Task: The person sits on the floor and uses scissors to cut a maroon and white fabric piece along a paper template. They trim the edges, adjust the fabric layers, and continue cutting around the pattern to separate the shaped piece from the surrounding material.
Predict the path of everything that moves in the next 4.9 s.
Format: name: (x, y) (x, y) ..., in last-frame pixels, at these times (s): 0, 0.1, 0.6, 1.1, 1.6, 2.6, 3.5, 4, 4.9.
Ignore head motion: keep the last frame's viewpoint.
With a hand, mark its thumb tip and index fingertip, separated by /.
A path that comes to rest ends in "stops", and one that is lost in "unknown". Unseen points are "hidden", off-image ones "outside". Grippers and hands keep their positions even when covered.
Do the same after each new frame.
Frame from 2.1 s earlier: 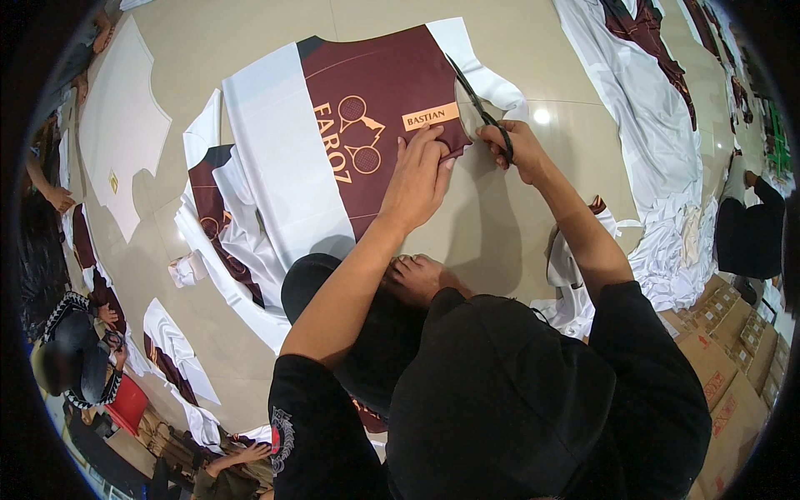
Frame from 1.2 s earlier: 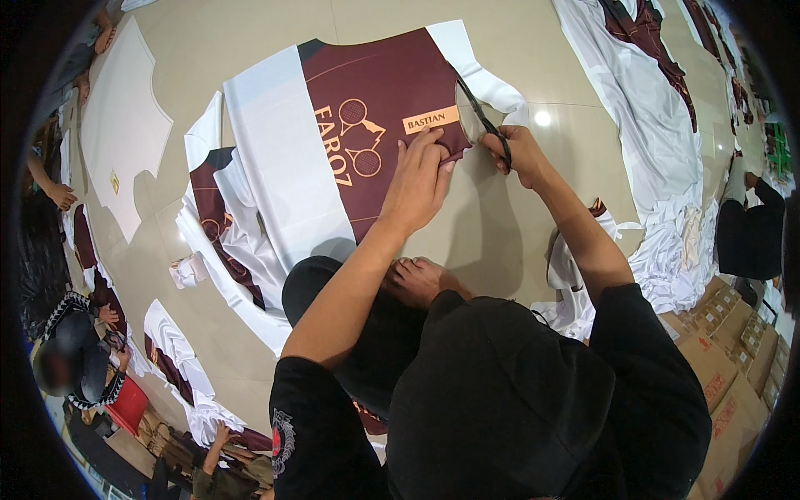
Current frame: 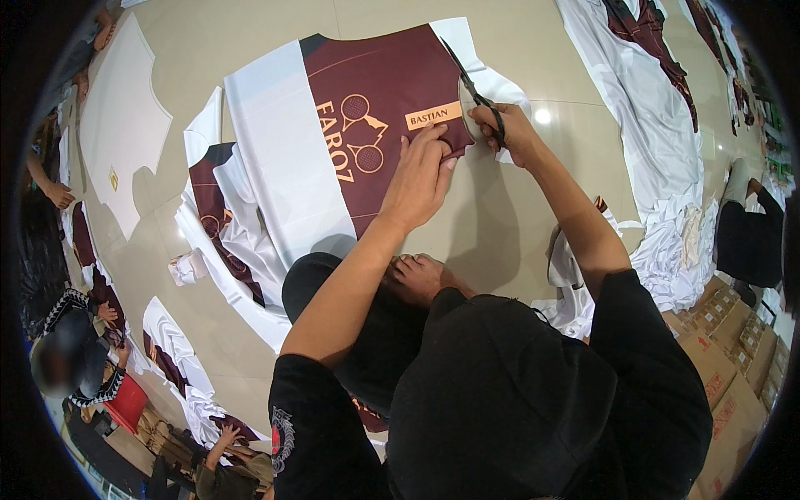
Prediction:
black tailor's scissors: (474, 92) (474, 93) (476, 95) (475, 94) (466, 76) (467, 74) (465, 78) stops
white fabric offcut strip: (504, 91) (504, 91) (504, 91) (504, 91) (504, 91) (514, 150) (513, 163) stops
right hand: (472, 111)/(482, 123) (471, 112)/(480, 124) (471, 115)/(481, 126) (470, 114)/(479, 125) (464, 99)/(477, 111) (466, 96)/(480, 109) (463, 100)/(475, 111) (459, 98)/(471, 108) (453, 95)/(462, 105)

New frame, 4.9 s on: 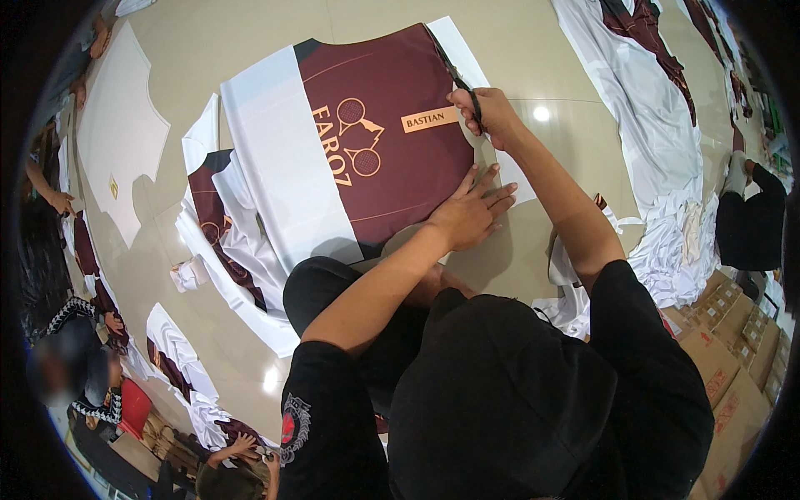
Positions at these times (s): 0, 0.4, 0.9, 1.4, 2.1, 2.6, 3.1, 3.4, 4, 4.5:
black tailor's scissors: (455, 76) (456, 75) (454, 77) (454, 78) (453, 74) (453, 74) (454, 72) (456, 71) (550, 141) (542, 137)
maroon BASTIAN jersey panel: (356, 141) (356, 141) (356, 141) (356, 141) (356, 141) (356, 141) (356, 141) (356, 141) (356, 141) (343, 131)
white fabric offcut strip: (512, 167) (512, 169) (509, 168) hidden hidden hidden hidden (509, 161) (513, 221) (496, 202)
right hand: (449, 96)/(458, 105) (450, 96)/(466, 108) (448, 95)/(462, 109) (448, 96)/(462, 108) (450, 97)/(462, 106) (451, 97)/(461, 106) (450, 93)/(462, 103) (450, 91)/(463, 102) (532, 158)/(554, 170) (527, 165)/(550, 162)

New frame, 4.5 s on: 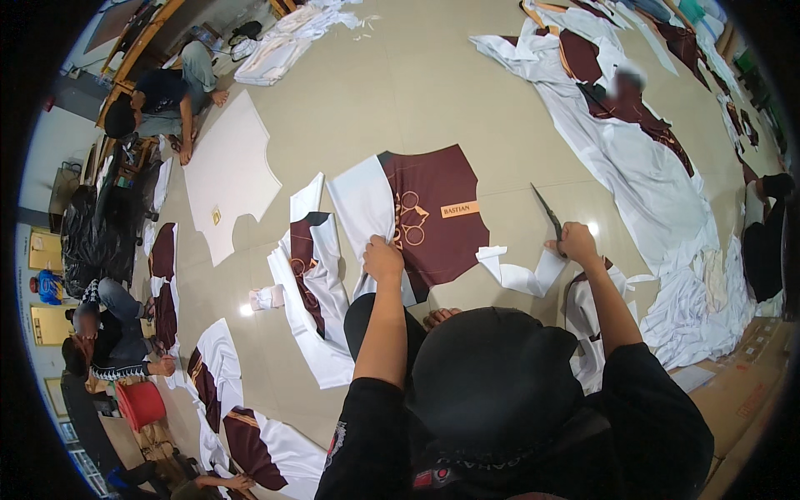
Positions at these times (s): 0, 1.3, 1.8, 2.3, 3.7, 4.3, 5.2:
maroon BASTIAN jersey panel: (410, 219) (433, 128) stops
white fabric offcut strip: (525, 279) (631, 319) hidden hidden hidden hidden hidden
maroon FAROZ PADEL panel with white margins: (311, 275) (311, 275) (311, 296) (313, 283) (494, 415) (436, 245) (444, 282)
left hand: (398, 243)/(380, 241) (372, 212)/(366, 203) (336, 244)/(328, 239) (339, 312)/(334, 310) (324, 313)/(329, 262) (399, 285)/(388, 273) (404, 352)/(397, 351)
right hand: (548, 246)/(567, 241) (636, 327)/(645, 320) (599, 309)/(612, 293) (606, 285)/(619, 268) (639, 197)/(651, 204) (524, 267)/(524, 270) (531, 262)/(533, 261)

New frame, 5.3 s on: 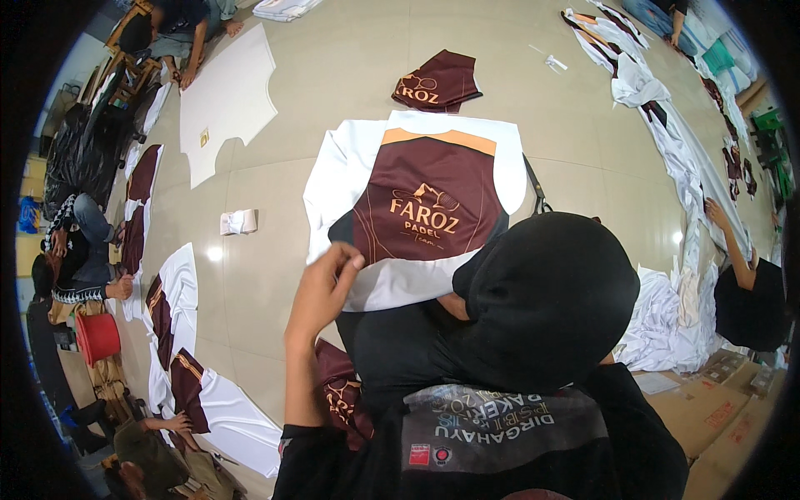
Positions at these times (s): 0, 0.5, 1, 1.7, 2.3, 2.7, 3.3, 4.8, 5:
black tailor's scissors: (539, 192) (539, 192) (539, 192) (539, 192) (539, 192) (539, 192) (580, 221) (590, 226) (590, 226)
maroon BASTIAN jersey panel: (439, 81) (439, 81) (439, 81) (439, 81) (496, 80) (529, 89) (538, 94) stops
maroon FAROZ PADEL panel with white margins: (428, 212) (419, 209) (413, 231) (400, 219) (400, 225) (398, 228) (399, 224) (414, 6) outside
left hand: (362, 263)/(355, 260) (361, 268)/(350, 258) (341, 334)/(325, 338) (411, 301)/(409, 285) (397, 302)/(399, 295) (408, 312)/(405, 294) (425, 274)/(431, 264) outside unknown
right hand: (502, 226)/(505, 225) (493, 256)/(497, 254) (492, 265)/(496, 262) (453, 153)/(448, 129) (472, 105)/(470, 85) (525, 117)/(530, 96) (570, 229)/(578, 229) outside unknown

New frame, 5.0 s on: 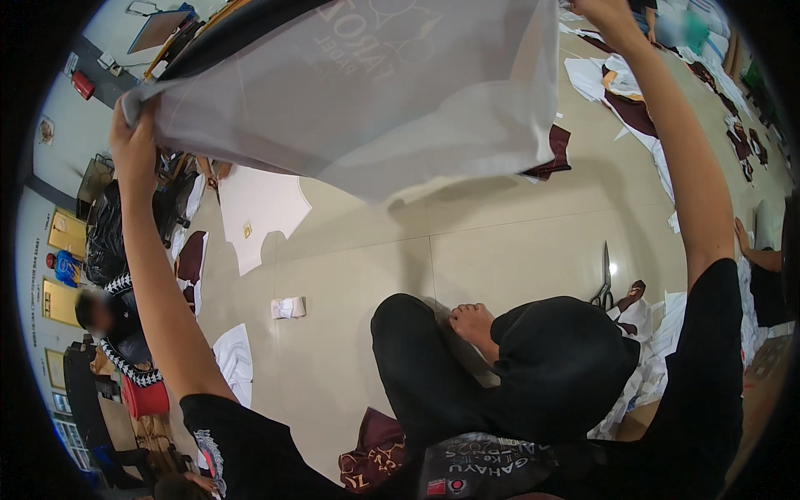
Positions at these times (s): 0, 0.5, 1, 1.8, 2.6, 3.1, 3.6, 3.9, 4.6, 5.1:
maroon FAROZ PADEL panel with white margins: (369, 87) (406, 220) (434, 213) (420, 225) (428, 267) (413, 271) (414, 294) (433, 303) (455, 285) (410, 109)
left hand: (146, 105)/(144, 95) (253, 212)/(251, 204) (382, 295)/(350, 295) (327, 271)/(309, 268) (396, 326)/(405, 312) (436, 287)/(463, 280) (419, 293)/(426, 286) (452, 324)/(451, 341) (282, 294)/(298, 283) (181, 160)/(189, 150)
right hand: outside (467, 327)/(456, 313) (427, 290)/(420, 277) (501, 273)/(494, 261) (500, 272)/(510, 265) (472, 259)/(458, 255) (467, 296)/(459, 298) (454, 270)/(441, 272) (606, 181)/(596, 170) (627, 7)/outside

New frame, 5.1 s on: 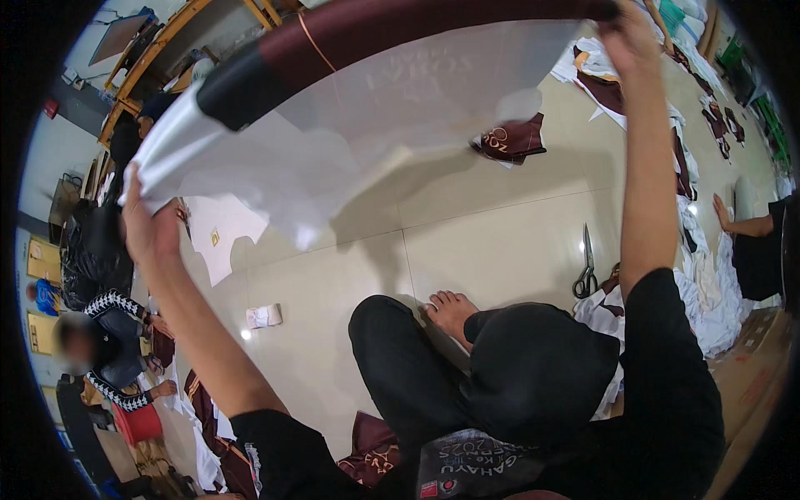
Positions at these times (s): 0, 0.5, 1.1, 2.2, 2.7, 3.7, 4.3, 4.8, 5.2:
maroon BASTIAN jersey panel: (511, 139) (511, 139) (511, 139) (511, 139) (511, 139) (511, 139) (511, 139) (526, 131) (554, 149)
maroon FAROZ PADEL panel with white margins: (375, 94) (407, 196) (420, 206) (408, 217) (408, 218) (412, 224) stops
left hand: (134, 174)/(143, 161) (250, 281)/(248, 275) (345, 326)/(334, 308) (315, 336)/(317, 334) (319, 285)/(320, 290) (317, 278)/(316, 291) (314, 277)/(307, 283) (347, 265)/(326, 248) (347, 267)/(325, 250)
right hand: outside (577, 158)/(585, 150) (537, 250)/(541, 232) (563, 196)/(561, 198) (512, 167)/(523, 170) (511, 162)/(520, 161) (512, 156)/(518, 148) (524, 137)/(531, 124) (535, 145)/(541, 127)

